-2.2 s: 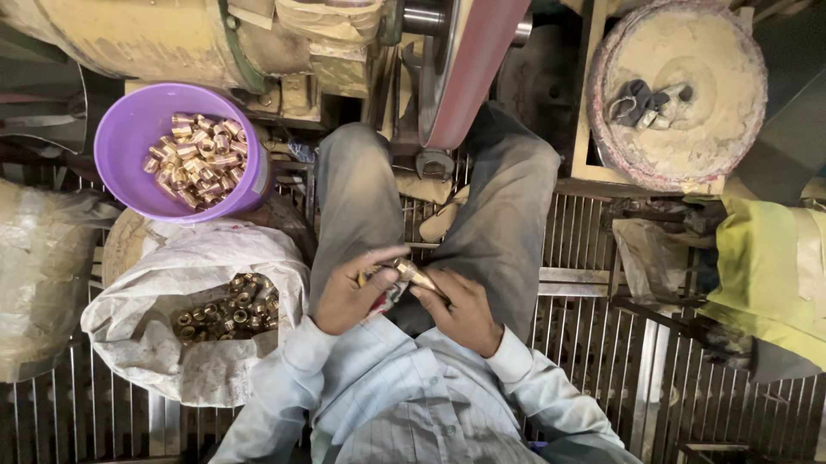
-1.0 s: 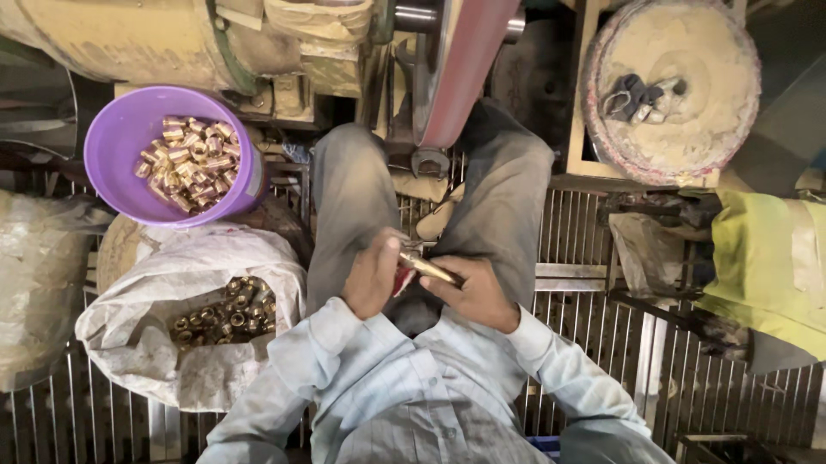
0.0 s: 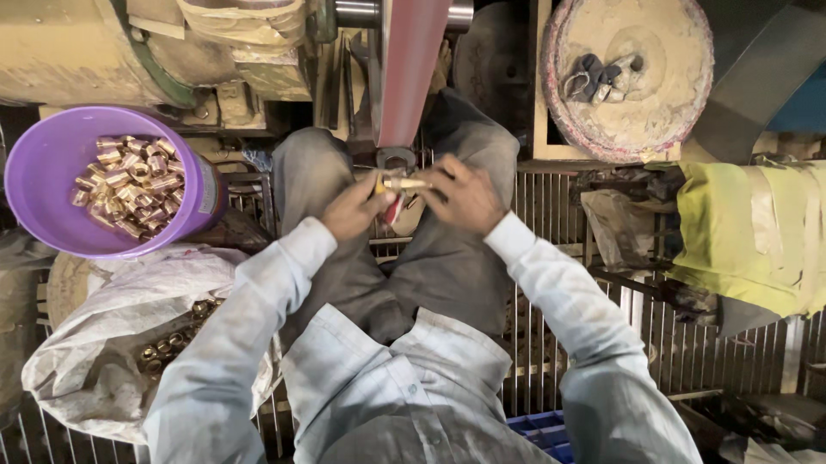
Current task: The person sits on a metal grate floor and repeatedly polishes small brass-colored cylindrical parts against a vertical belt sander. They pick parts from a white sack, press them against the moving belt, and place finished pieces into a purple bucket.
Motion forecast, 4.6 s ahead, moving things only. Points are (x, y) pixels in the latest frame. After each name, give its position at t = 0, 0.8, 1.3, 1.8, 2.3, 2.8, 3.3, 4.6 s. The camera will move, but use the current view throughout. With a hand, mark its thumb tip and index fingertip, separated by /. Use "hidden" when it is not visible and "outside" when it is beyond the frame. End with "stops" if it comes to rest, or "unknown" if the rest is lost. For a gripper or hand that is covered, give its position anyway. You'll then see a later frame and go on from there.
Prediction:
brass holding rod: (416, 184) (408, 152) (415, 152) (410, 155) (411, 172) (408, 153) stops
small brass fitting: (391, 183) (385, 152) (385, 153) (386, 154) (392, 171) (385, 152) stops
red and white rag: (392, 204) (388, 179) (392, 178) (392, 179) (395, 191) (387, 181) stops
left hand: (392, 194)/(399, 185) (388, 160)/(397, 159) (391, 157)/(400, 166) (391, 162)/(401, 162) (396, 183)/(397, 164) (390, 162)/(401, 164) stops
right hand: (421, 191)/(418, 177) (410, 160)/(414, 145) (410, 163)/(406, 150) (414, 160)/(414, 147) (420, 178)/(423, 191) (412, 161)/(410, 144) (410, 161)/(406, 150) (423, 162)/(414, 142)

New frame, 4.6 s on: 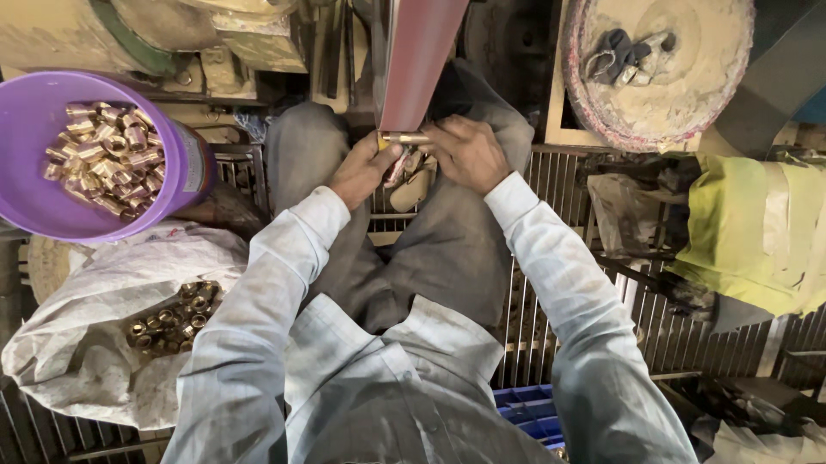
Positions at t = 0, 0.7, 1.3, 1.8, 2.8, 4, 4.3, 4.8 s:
brass holding rod: (417, 138) (415, 140) (415, 140) (417, 135) (417, 192) (403, 194) (379, 256) (337, 272)
small brass fitting: (391, 137) (392, 139) (392, 137) (390, 134) (390, 185) (378, 179) (343, 240) (257, 249)
red and white rag: (398, 166) (400, 167) (398, 165) (400, 162) (394, 205) (378, 213) (340, 255) (273, 254)
left hand: (399, 148)/(409, 143) (399, 149)/(407, 145) (399, 148)/(409, 142) (399, 145)/(407, 142) (394, 197)/(398, 166) (378, 207)/(377, 179) (331, 253)/(344, 218) (263, 236)/(275, 239)
right hand: (433, 147)/(425, 125) (423, 137)/(426, 150) (425, 147)/(425, 130) (425, 141)/(423, 128) (426, 202)/(426, 180) (423, 192)/(415, 216) (394, 245)/(387, 277) (350, 289)/(361, 294)

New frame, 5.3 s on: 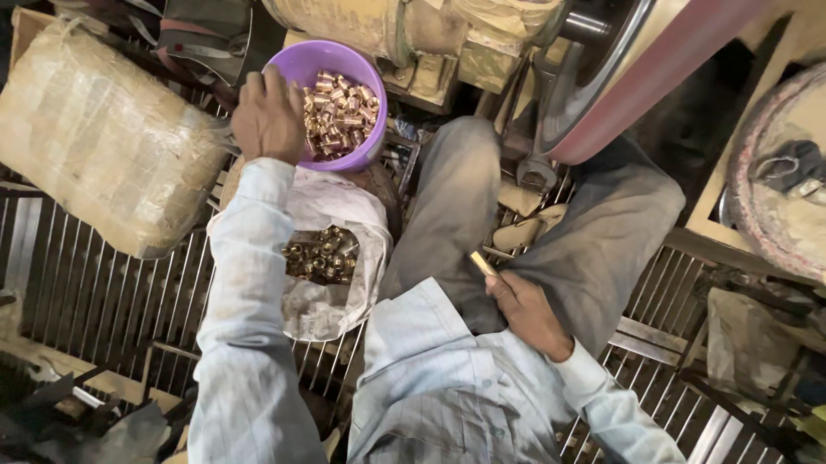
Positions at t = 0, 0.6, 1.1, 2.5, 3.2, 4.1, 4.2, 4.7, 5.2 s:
brass holding rod: (484, 266) (493, 285) (481, 291) (525, 299) (509, 299) (517, 305) (519, 302) (512, 288) (531, 290)
small brass fitting: hidden hidden (343, 249) (501, 284) hidden hidden (505, 283) (507, 280) (518, 272)
red and white rag: (296, 101) hidden hidden (489, 271) (505, 281) (504, 277) (509, 276) (498, 286) (500, 274)
left hand: (295, 81)/(278, 72) (354, 245)/(340, 230) (348, 256)/(337, 241) (489, 284)/(499, 266) (506, 275)/(502, 280) (507, 263)/(504, 274) (506, 257)/(507, 268) (507, 256)/(505, 270) (496, 241)/(513, 245)
right hand: (493, 279)/(493, 291) (497, 303)/(491, 299) (485, 307)/(486, 292) (523, 312)/(536, 290) (524, 304)/(516, 319) (526, 297)/(512, 318) (528, 295)/(513, 316) (519, 293)/(514, 315) (543, 300)/(530, 318)

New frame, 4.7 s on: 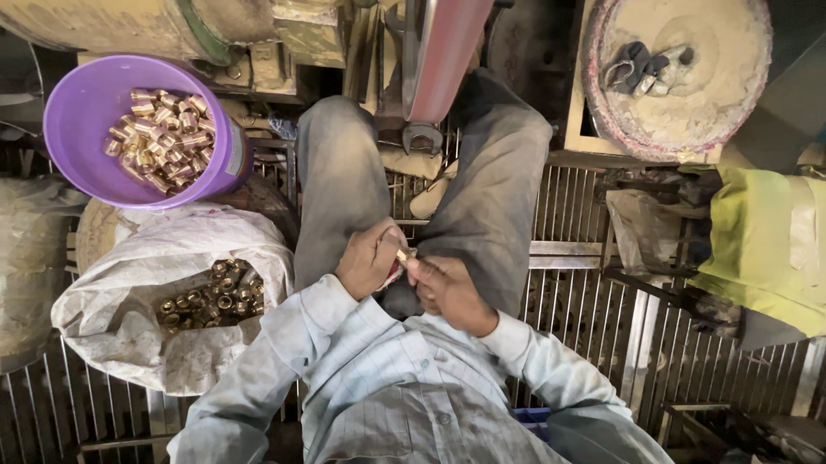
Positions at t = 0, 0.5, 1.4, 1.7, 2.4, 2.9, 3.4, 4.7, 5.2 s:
brass holding rod: (408, 260) (423, 257) (444, 158) (442, 134) (441, 130) (442, 128) (443, 133) (438, 127) (437, 129)
small brass fitting: (400, 254) (405, 244) (419, 154) (417, 132) stops
red and white rag: (394, 263) (389, 251) (418, 177) (423, 157) stops
left hand: (392, 231)/(397, 245) (374, 221)/(395, 218) (424, 168)/(429, 164) (426, 141)/(435, 145) (427, 136)/(434, 140) stops
right hand: (415, 263)/(418, 285) (435, 262)/(430, 284) (452, 167)/(455, 151) (449, 140)/(451, 127) (446, 136)/(447, 130) (451, 136)/(453, 119) (450, 132)/(447, 127) (449, 136)/(447, 120) (442, 131)/(442, 126)

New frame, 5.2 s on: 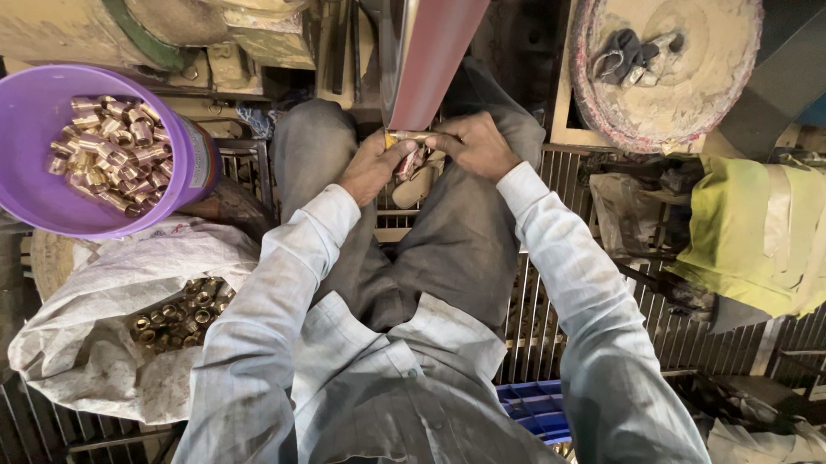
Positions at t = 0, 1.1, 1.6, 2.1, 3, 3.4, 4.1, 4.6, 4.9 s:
brass holding rod: (423, 137) (489, 262) (469, 297) (429, 291) (401, 311) (417, 301) (429, 234) (427, 146) (424, 141)
small brass fitting: (399, 134) (386, 253) (390, 256) (381, 256) (384, 279) (386, 291) (404, 231) (403, 144) (401, 136)
red and white rag: (408, 161) (400, 263) (396, 278) (389, 283) (386, 294) (389, 299) (400, 252) (403, 171) (402, 166)
left hand: (412, 143)/(419, 142) (399, 269)/(405, 236) (365, 261)/(402, 241) (368, 259)/(397, 247) (371, 281)/(383, 278) (364, 278)/(392, 265) (400, 244)/(408, 220) (405, 152)/(415, 150) (406, 145)/(414, 146)
right hand: (429, 141)/(429, 133) (480, 277)/(466, 263) (467, 319)/(476, 299) (420, 303)/(428, 289) (411, 329)/(415, 303) (419, 318)/(424, 291) (443, 244)/(447, 222) (443, 155)/(442, 136) (435, 147)/(440, 134)

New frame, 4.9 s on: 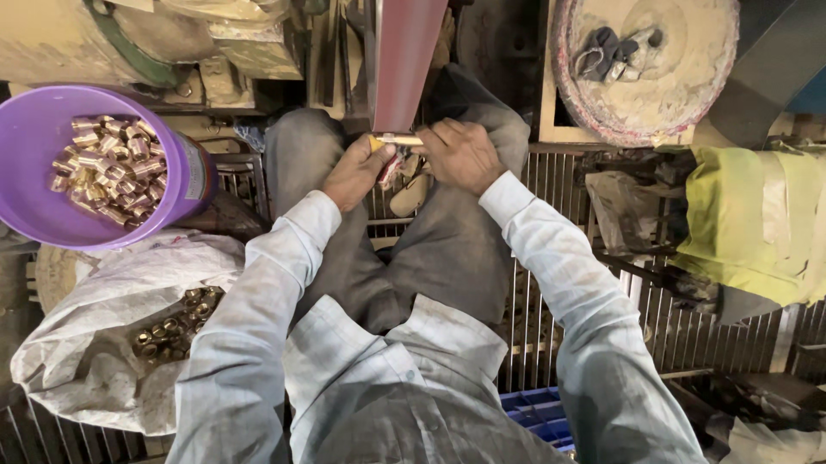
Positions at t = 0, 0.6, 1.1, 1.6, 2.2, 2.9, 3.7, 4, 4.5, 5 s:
brass holding rod: (408, 140) (411, 139) (412, 140) (406, 137) (406, 138) (405, 138) (403, 135) (402, 165) (382, 275) (343, 272)
small brass fitting: (386, 138) (387, 138) (386, 142) (383, 136) (384, 137) (383, 137) (383, 134) (380, 160) (336, 259) hidden
red and white rag: (390, 168) (390, 167) (393, 169) (391, 167) (392, 167) (393, 166) (393, 164) (389, 192) (335, 275) (325, 282)
left hand: (392, 146)/(400, 148) (391, 144)/(398, 144) (394, 146)/(402, 141) (394, 146)/(403, 144) (395, 147)/(401, 144) (396, 147)/(403, 140) (395, 145)/(403, 139) (393, 178)/(394, 161) (312, 269)/(346, 231) (322, 254)/(331, 252)
right hand: (419, 146)/(424, 133) (416, 146)/(418, 134) (417, 147)/(416, 133) (420, 144)/(418, 126) (412, 139)/(418, 141) (420, 142)/(418, 128) (413, 131)/(425, 147) (418, 167)/(419, 187) (399, 271)/(393, 306) (350, 280)/(365, 298)

